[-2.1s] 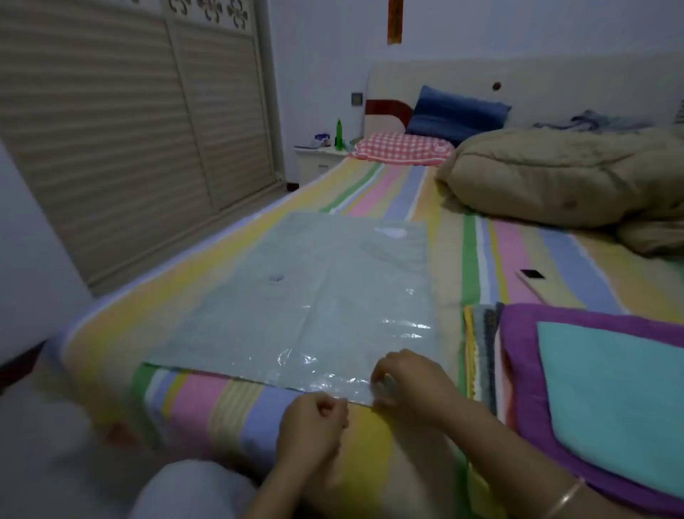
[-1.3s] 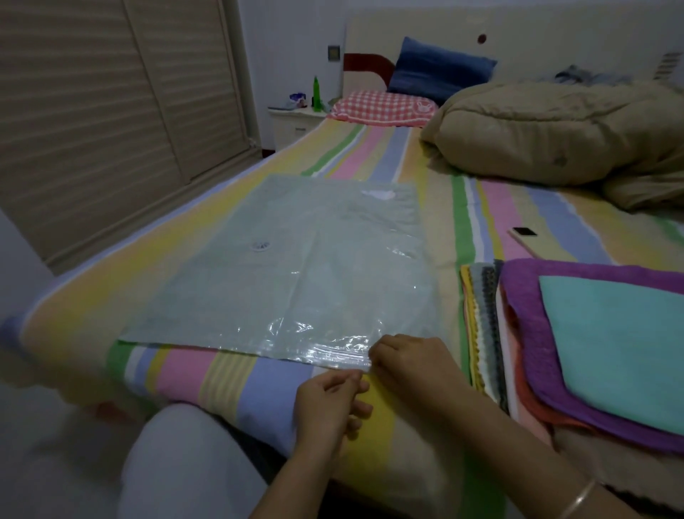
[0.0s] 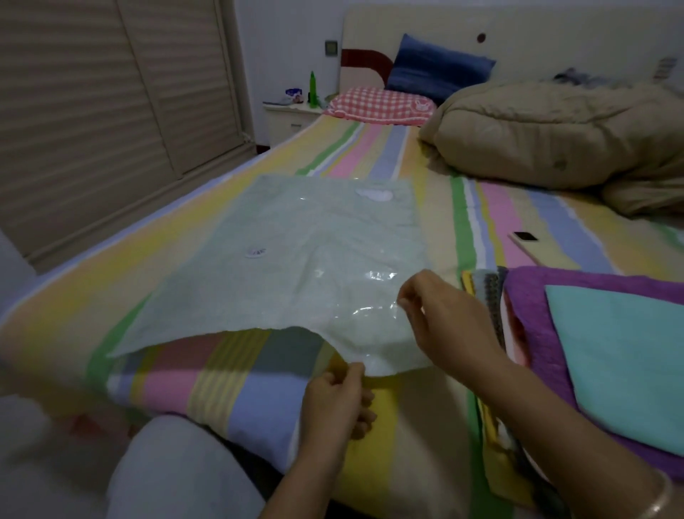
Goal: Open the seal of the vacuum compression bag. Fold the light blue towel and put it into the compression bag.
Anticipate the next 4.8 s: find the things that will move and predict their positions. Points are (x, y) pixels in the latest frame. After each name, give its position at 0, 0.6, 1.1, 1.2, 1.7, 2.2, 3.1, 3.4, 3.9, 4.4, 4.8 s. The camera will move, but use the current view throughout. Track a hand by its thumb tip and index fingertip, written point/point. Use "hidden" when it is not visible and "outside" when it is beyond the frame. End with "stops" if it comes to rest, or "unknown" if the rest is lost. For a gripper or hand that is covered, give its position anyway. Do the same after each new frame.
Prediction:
clear vacuum compression bag: (310, 259) (314, 260) (317, 261) (317, 261) (316, 258) (327, 257) (330, 261) (327, 256) stops
light blue towel: (633, 362) (633, 362) (633, 362) (633, 362) (633, 362) (633, 362) (633, 362) (633, 362) (633, 362) (633, 362) outside
left hand: (358, 363)/(363, 388) (350, 341)/(336, 357) (340, 339)/(342, 354) (339, 346)/(340, 361) (337, 329)/(323, 343) (290, 304)/(285, 321) (206, 314)/(207, 327) (211, 325)/(205, 350) (662, 368)/(629, 359) outside/(627, 326) outside/(630, 328)
right hand: (402, 300)/(407, 302) (411, 327)/(413, 327) (376, 343)/(357, 321) (355, 341)/(339, 328) (369, 198)/(368, 203) (337, 301)/(320, 275) (302, 204)/(300, 203) (278, 278)/(274, 236) (667, 354)/(656, 324) outside outside

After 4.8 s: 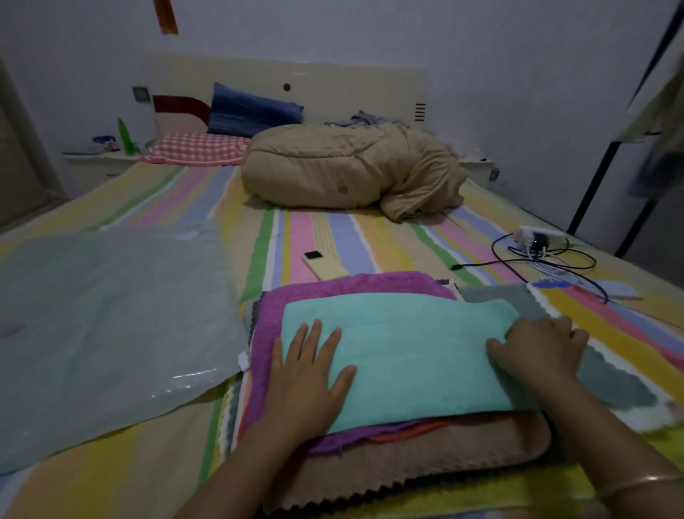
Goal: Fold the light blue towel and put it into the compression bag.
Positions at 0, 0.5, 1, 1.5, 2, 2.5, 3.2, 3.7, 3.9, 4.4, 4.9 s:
clear vacuum compression bag: (98, 321) (98, 321) (98, 321) (98, 321) (98, 321) (98, 321) (98, 321) (98, 321) (98, 321) (98, 321) (78, 329)
light blue towel: (406, 357) (347, 360) (348, 353) (355, 353) (362, 350) (313, 353) (310, 353) (161, 379) (95, 401) (96, 412) (100, 415)
left hand: (351, 367)/(338, 321) (278, 319)/(292, 321) (283, 338)/(297, 317) (292, 331)/(294, 299) (355, 334)/(361, 310) (264, 321)/(282, 334) (296, 353)/(279, 335) (134, 354)/(143, 322) (68, 400)/(81, 375) (16, 463)/(36, 419) outside/(23, 440)
right hand: (490, 335)/(518, 339) (301, 335)/(297, 321) (371, 340)/(382, 305) (396, 333)/(403, 306) (383, 325)/(392, 306) (279, 329)/(295, 310) (305, 337)/(333, 293) (172, 355)/(167, 340) (76, 380)/(101, 376) (73, 427)/(100, 405) (94, 434)/(95, 397)

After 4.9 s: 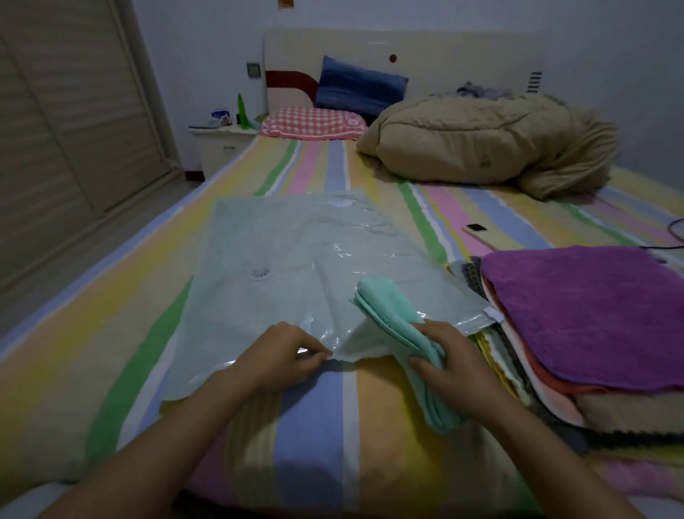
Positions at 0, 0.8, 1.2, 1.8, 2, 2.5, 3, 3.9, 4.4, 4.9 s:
clear vacuum compression bag: (310, 276) (326, 286) (315, 294) (307, 290) (294, 285) (295, 286) (274, 283) (287, 270) (282, 265) (303, 266)
light blue towel: (408, 342) (357, 312) (354, 256) (303, 241) (284, 232) (299, 224) (256, 223) (261, 221) (231, 219) (271, 218)
left hand: (326, 355)/(331, 355) (344, 259)/(350, 265) (295, 222)/(311, 248) (258, 252)/(234, 242) (253, 247)/(228, 239) (225, 235)/(193, 230) (191, 238)/(187, 244) (266, 241)/(247, 223) (264, 236)/(246, 222) (252, 235)/(238, 224)
right hand: (408, 357)/(400, 327) (353, 294)/(349, 274) (342, 259)/(343, 247) (321, 277)/(326, 261) (306, 248)/(303, 239) (306, 235)/(342, 226) (284, 234)/(291, 223) (297, 234)/(292, 223) (272, 226)/(264, 215) (292, 225)/(300, 211)

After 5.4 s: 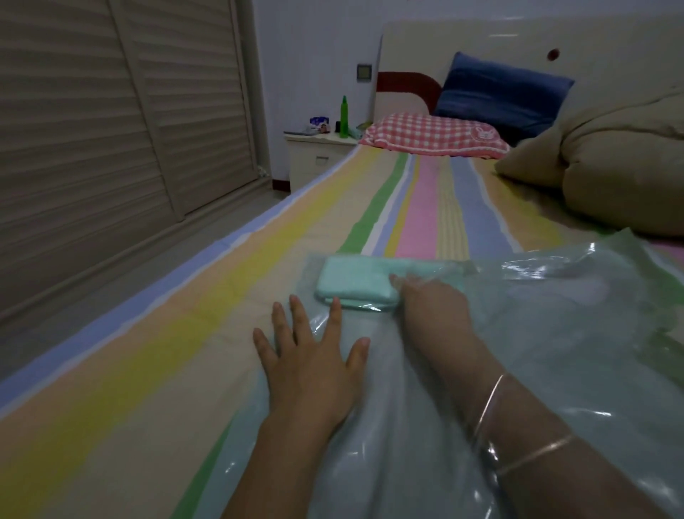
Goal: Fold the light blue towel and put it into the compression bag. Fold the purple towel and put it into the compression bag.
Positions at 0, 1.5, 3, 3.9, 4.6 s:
clear vacuum compression bag: (454, 423) (439, 408) outside outside outside
light blue towel: (385, 281) (338, 273) (322, 253) stops
left hand: (361, 332)/(331, 290) (267, 328)/(269, 298) unknown
right hand: (402, 289)/(393, 269) (332, 328)/(325, 317) unknown

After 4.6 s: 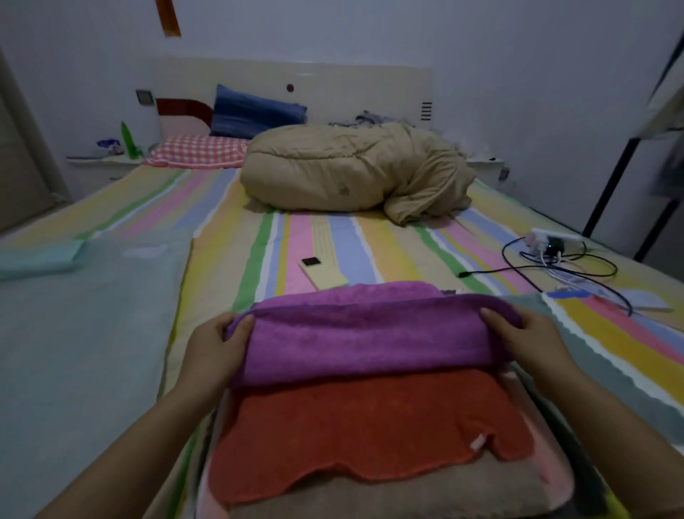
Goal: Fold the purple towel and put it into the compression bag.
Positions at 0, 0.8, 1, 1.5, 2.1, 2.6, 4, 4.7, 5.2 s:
purple towel: (369, 337) (363, 321) (363, 321) (352, 318) (304, 324) (316, 325) (281, 327) (131, 360) (85, 411)
left hand: (250, 315)/(250, 334) (314, 293)/(312, 273) (366, 325)/(359, 290) (299, 302)/(316, 301) (269, 314)/(264, 300) (269, 306)/(263, 268) (255, 310)/(250, 303) (64, 314)/(109, 332) (41, 394)/(43, 390)
right hand: (482, 312)/(481, 311) (440, 323)/(447, 305) (439, 342)/(457, 312) (397, 290)/(405, 256) (332, 330)/(306, 315) (330, 313)/(358, 290) (278, 306)/(302, 302) (95, 360)/(101, 311) outside/(54, 396)

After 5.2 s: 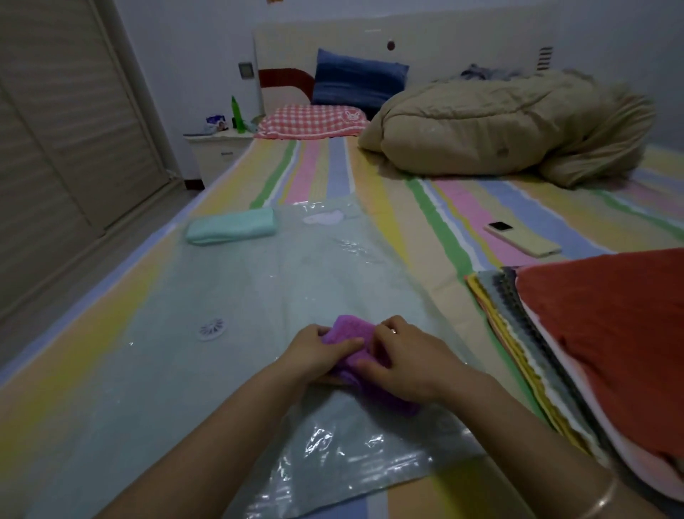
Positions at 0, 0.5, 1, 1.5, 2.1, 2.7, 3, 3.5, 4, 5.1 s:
clear vacuum compression bag: (289, 321) (289, 321) (283, 319) (282, 319) (294, 334) (314, 323) stops
purple towel: (366, 358) (355, 356) (390, 411) (351, 498) (339, 300) (296, 240) (290, 229) (332, 238) (311, 228) (310, 219)
left hand: (366, 340)/(343, 337) (352, 471)/(334, 432) (338, 485)/(341, 457) (334, 387)/(334, 387) (283, 269)/(284, 262) (278, 259)/(275, 248) (271, 255)/(264, 241) (328, 274)/(319, 256) (315, 254)/(303, 236) (295, 259)/(287, 240)
right hand: (355, 364)/(372, 342) (361, 368)/(372, 339) (413, 435)/(401, 379) (370, 480)/(372, 449) (356, 319)/(356, 302) (313, 260)/(310, 245) (305, 247)/(302, 232) (352, 255)/(358, 248) (323, 248)/(322, 240) (344, 297)/(360, 311)

